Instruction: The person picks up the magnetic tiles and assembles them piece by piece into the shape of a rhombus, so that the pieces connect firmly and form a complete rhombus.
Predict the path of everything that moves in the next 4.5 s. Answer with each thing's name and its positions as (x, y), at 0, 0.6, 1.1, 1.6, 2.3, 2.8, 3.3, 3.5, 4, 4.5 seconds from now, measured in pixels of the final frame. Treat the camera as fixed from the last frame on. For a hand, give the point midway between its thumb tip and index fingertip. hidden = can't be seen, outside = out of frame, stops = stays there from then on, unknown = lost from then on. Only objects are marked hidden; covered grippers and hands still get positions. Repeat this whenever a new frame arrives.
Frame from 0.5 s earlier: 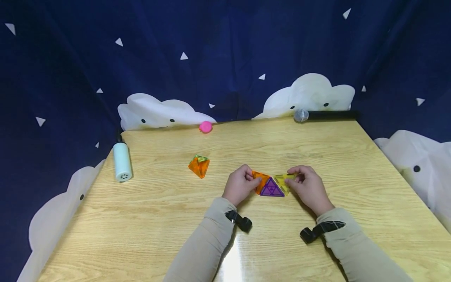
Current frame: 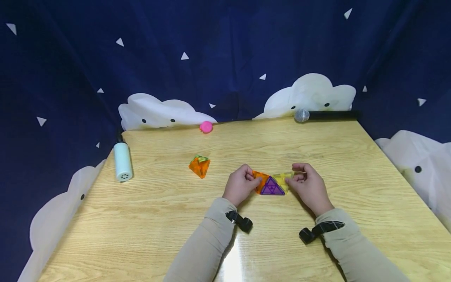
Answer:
left hand: (259, 179) (260, 177) (262, 179) (260, 180) (261, 183) (261, 185) (263, 185) stops
right hand: (291, 173) (290, 174) (289, 174) (286, 180) (284, 189) (285, 189) (285, 190) (284, 190) (281, 189) (280, 189)

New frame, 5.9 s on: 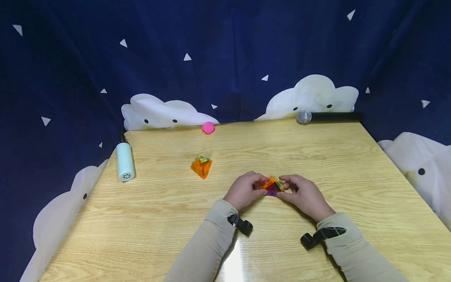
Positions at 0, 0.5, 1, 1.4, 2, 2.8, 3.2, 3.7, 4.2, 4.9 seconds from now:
yellow triangular magnetic tile: (278, 183) (279, 186) (281, 190) stops
left hand: (270, 186) (270, 185) (271, 187) (267, 181) (236, 160) (200, 150) (193, 153) (195, 161) (197, 164) (202, 163)

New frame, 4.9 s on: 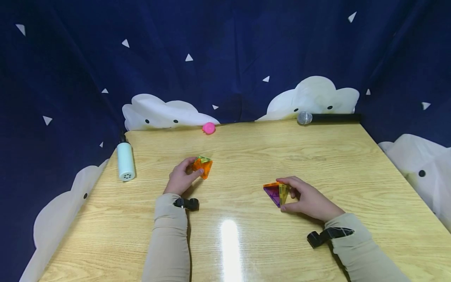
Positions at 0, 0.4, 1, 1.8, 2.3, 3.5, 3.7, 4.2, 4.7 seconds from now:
yellow triangular magnetic tile: (283, 193) (283, 192) (280, 188) (280, 176) (280, 170) (275, 175) (274, 175) (272, 173) (269, 173)
orange triangular magnetic tile: (274, 185) (274, 184) (274, 180) (275, 169) (276, 163) (271, 165) stops
purple triangular magnetic tile: (273, 195) (274, 194) (270, 190) (271, 177) (271, 171) (266, 173) stops
orange and green magnetic tile pyramid: (203, 167) (203, 167) (204, 168) (204, 169) (204, 169) (216, 173) (216, 172) (222, 172) (227, 173)
left hand: (202, 164) (203, 164) (204, 165) (205, 168) (205, 169) (216, 173) (216, 173) (222, 173) (227, 173)
right hand: (279, 193) (279, 194) (276, 189) (277, 176) (278, 170) (278, 173) (278, 173) stops

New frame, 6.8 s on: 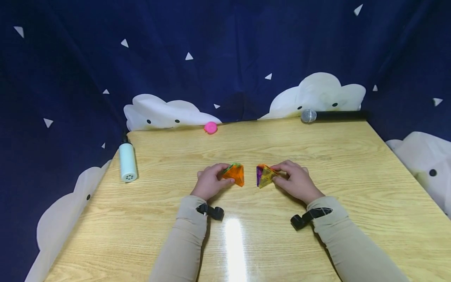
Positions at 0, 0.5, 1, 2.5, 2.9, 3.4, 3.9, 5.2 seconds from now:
orange and green magnetic tile pyramid: (235, 174) (238, 174) (239, 174) (241, 174) (242, 175) stops

